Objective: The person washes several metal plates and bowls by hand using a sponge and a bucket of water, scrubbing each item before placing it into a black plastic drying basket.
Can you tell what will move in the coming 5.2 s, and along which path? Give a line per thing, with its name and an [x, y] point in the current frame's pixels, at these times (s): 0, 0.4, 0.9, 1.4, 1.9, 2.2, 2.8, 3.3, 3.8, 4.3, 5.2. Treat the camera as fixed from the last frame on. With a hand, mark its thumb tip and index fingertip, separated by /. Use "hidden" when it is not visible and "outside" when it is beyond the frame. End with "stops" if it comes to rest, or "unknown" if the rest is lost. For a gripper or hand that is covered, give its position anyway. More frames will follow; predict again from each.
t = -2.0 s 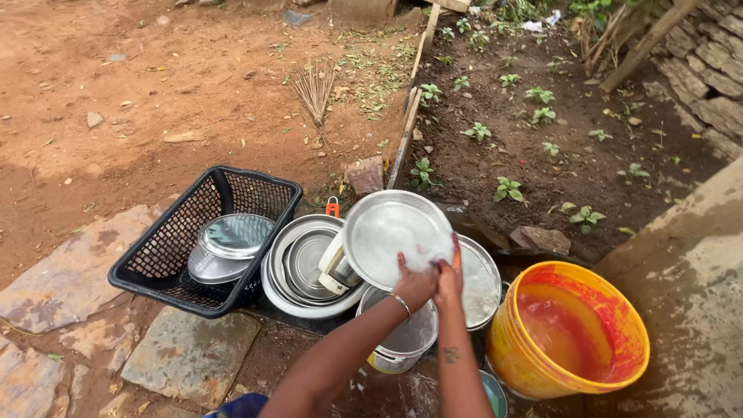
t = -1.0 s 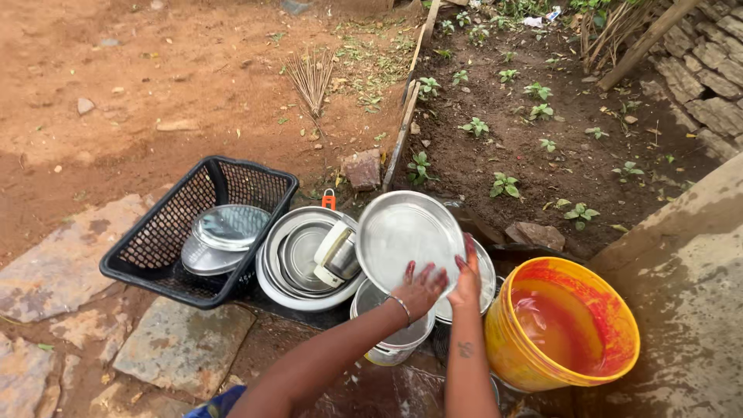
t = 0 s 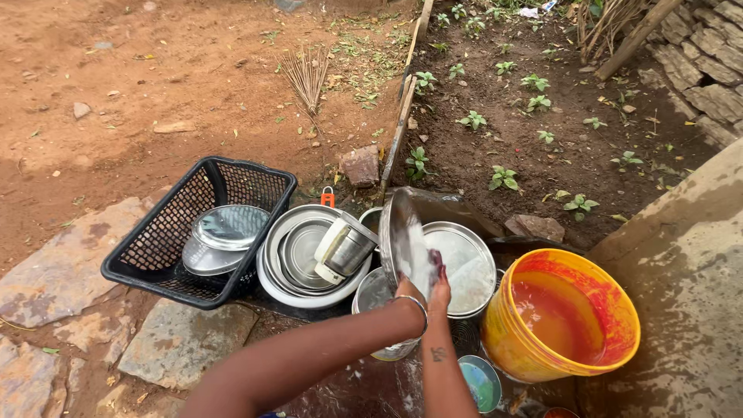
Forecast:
embossed steel bowl: [404, 246] [397, 248] [401, 229] [424, 231] [463, 250] [437, 231] [474, 227] [498, 214] [494, 213] [522, 222] [585, 266]
left hand: [411, 314]/[411, 298] [392, 238]/[404, 224] [382, 206]/[394, 207] [422, 246]/[423, 227] [463, 295]/[470, 291] [443, 272]/[458, 265] [471, 274]/[491, 266] [507, 264]/[526, 250] [531, 263]/[540, 244] [538, 272]/[557, 260] [554, 253]/[565, 249]
right hand: [441, 264]/[438, 252] [443, 223]/[442, 208] [395, 203]/[419, 187] [530, 224]/[518, 227] [553, 263]/[540, 265] [548, 240]/[531, 240] [539, 221]/[527, 227] [543, 232]/[560, 214] [551, 234]/[566, 218] [569, 239]/[587, 225] [580, 285]/[570, 277]

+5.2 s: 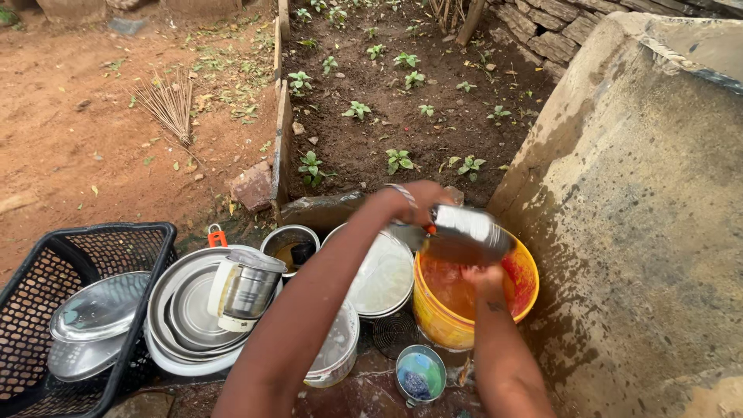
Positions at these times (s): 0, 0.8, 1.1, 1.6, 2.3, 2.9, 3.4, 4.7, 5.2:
embossed steel bowl: [464, 235] [458, 211] [458, 195] [426, 227] [413, 188] [426, 215] [464, 210] [412, 236] [439, 245]
left hand: [435, 230]/[445, 223] [428, 182]/[436, 186] [428, 186]/[432, 189] [438, 228]/[434, 209] [368, 179]/[379, 207] [390, 179]/[391, 203] [470, 174]/[472, 177] [350, 226]/[365, 221] [378, 244]/[389, 243]
right hand: [480, 244]/[471, 240] [446, 163]/[465, 153] [504, 153]/[506, 155] [454, 172]/[451, 166] [428, 178]/[447, 157] [498, 224]/[485, 225] [512, 143]/[497, 149] [399, 242]/[394, 235] [382, 268]/[389, 247]

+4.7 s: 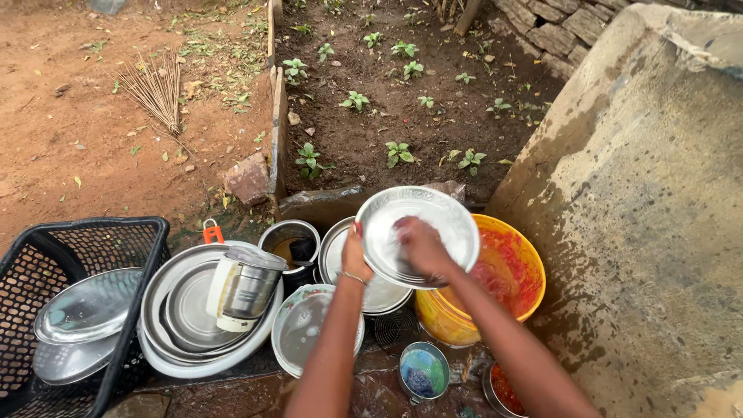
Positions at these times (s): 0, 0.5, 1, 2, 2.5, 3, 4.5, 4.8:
embossed steel bowl: [418, 236] [446, 245] [470, 248] [499, 214] [441, 215] [98, 196] [89, 299] [89, 299]
blue sponge: [418, 381] [418, 381] [418, 381] [418, 381] [418, 381] hidden [409, 378] [396, 379]
left hand: [356, 224]/[371, 219] [382, 243]/[394, 242] [411, 249]/[414, 242] [479, 224]/[485, 201] [375, 213]/[386, 213] [110, 213]/[114, 213] [143, 235]/[148, 232] [170, 211]/[176, 208]
right hand: [406, 241]/[401, 234] [390, 268]/[396, 246] [415, 269]/[416, 245] [493, 220]/[478, 221] [485, 196]/[483, 188] [411, 252]/[445, 246] [407, 385]/[404, 377] [395, 380]/[394, 369]

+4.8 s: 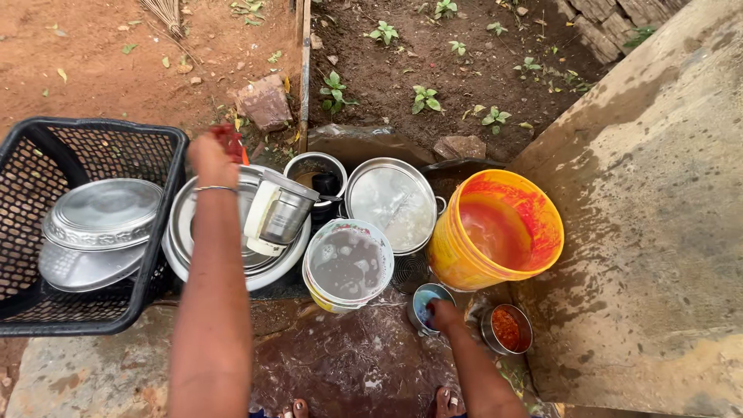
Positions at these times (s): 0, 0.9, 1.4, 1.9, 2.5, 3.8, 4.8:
flat round steel plate: [390, 206] [390, 206] [390, 206] [404, 202] [410, 184] [375, 197] [404, 186]
blue sponge: [428, 311] [440, 306] [446, 303] [446, 301] [447, 299] [433, 199] [462, 161]
left hand: [215, 125]/[222, 122] [346, 177]/[354, 180] [368, 199]/[354, 207] [377, 205]/[357, 208] [385, 184]/[379, 183] [324, 166]/[330, 163] [340, 161]/[346, 149]
right hand: [428, 312]/[426, 303] [439, 311]/[437, 300] [453, 307]/[447, 300] [447, 313]/[443, 304] [442, 312]/[444, 300] [448, 188]/[444, 187] [398, 205]/[433, 161]

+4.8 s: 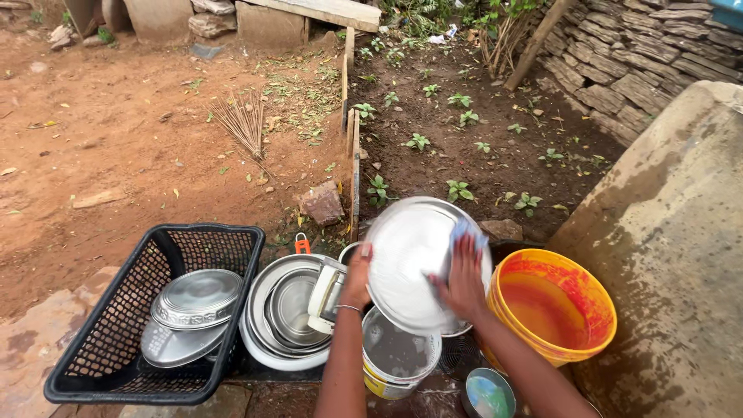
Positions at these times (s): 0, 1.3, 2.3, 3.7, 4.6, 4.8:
flat round steel plate: [426, 266] [442, 270] [415, 246] [432, 270] [426, 264] [421, 253]
blue sponge: [468, 239] [446, 239] [449, 269] [442, 226] [448, 226] [409, 268]
left hand: [370, 245]/[375, 236] [400, 250]/[401, 234] [376, 247]/[371, 231] [389, 253]/[390, 239] [382, 255]/[380, 239] [379, 251]/[374, 233]
right hand: [420, 280]/[447, 241] [419, 263]/[444, 243] [415, 266]/[448, 251] [417, 262]/[427, 224] [419, 251]/[436, 227] [403, 294]/[415, 258]

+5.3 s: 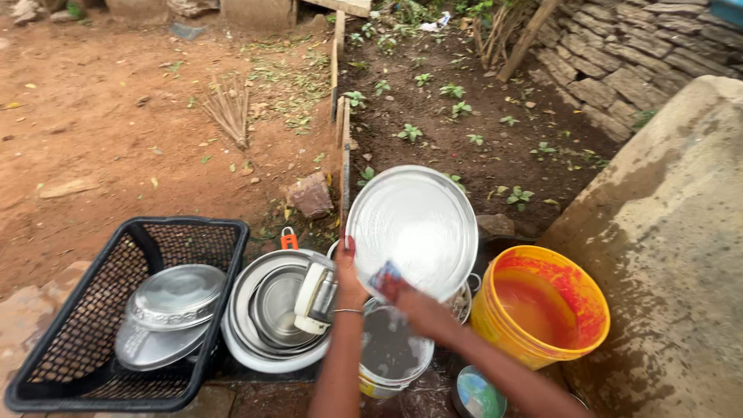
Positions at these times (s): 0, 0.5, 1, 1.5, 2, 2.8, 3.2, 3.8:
flat round steel plate: [412, 236] [429, 247] [412, 249] [407, 243] [426, 264] [465, 251] [462, 240] [466, 263]
blue sponge: [387, 279] [383, 258] [384, 282] [378, 259] [400, 235] [506, 221] [479, 207] hidden
left hand: [360, 245]/[367, 239] [364, 245]/[379, 242] [350, 243]/[372, 238] [354, 244]/[365, 231] [370, 253]/[365, 226] [453, 282]/[440, 266] [457, 264]/[449, 255] [461, 287]/[449, 281]
right hand: [389, 303]/[380, 276] [406, 300]/[373, 261] [405, 317]/[373, 280] [381, 293]/[385, 257] [392, 263]/[394, 238] [504, 209]/[499, 210] [491, 220]/[484, 207] [469, 228]/[467, 226]

